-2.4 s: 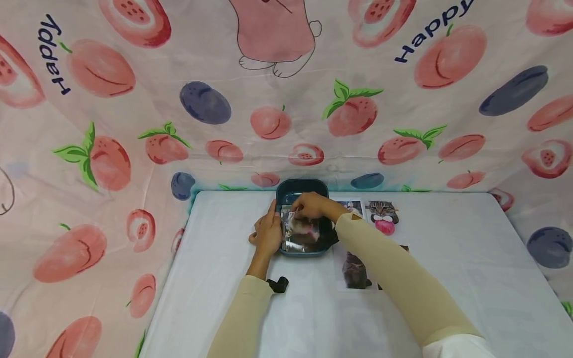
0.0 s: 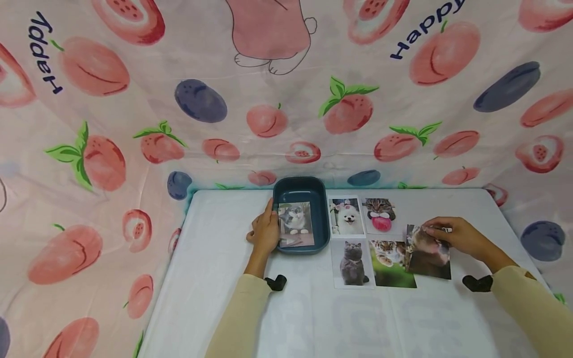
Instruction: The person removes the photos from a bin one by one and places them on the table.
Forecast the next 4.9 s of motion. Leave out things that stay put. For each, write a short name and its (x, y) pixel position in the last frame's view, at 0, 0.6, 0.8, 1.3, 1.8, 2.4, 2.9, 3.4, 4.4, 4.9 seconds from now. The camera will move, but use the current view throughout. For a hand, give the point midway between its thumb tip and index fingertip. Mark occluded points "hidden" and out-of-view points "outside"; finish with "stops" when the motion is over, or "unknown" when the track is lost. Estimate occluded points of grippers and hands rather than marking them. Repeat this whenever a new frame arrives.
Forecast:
dark brown animal photo: (428, 252) (434, 263) stops
right hand: (424, 230) (427, 240) (426, 242) (427, 243) (413, 231) (341, 202) (295, 197) (289, 208) (294, 213) (299, 202)

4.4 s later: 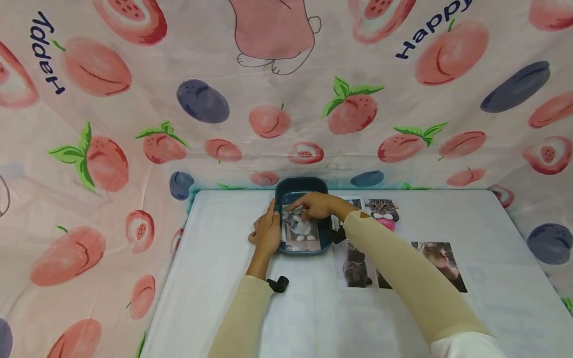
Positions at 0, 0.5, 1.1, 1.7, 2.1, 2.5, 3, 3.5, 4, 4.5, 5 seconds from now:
gray and white cat photo: (301, 228) (302, 221) (340, 213) (388, 216) (412, 214) (425, 214) stops
right hand: (296, 214) (302, 203) (344, 194) (389, 198) (413, 195) (425, 197) (426, 202) (426, 204) (413, 196) (354, 178) (297, 188)

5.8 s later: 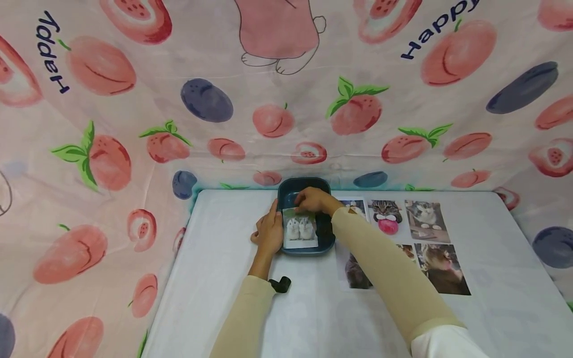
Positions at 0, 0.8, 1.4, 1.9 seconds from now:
photo of two white kittens: (300, 228) (315, 217) (415, 215) (469, 230)
right hand: (297, 207) (312, 198) (407, 193) (460, 209)

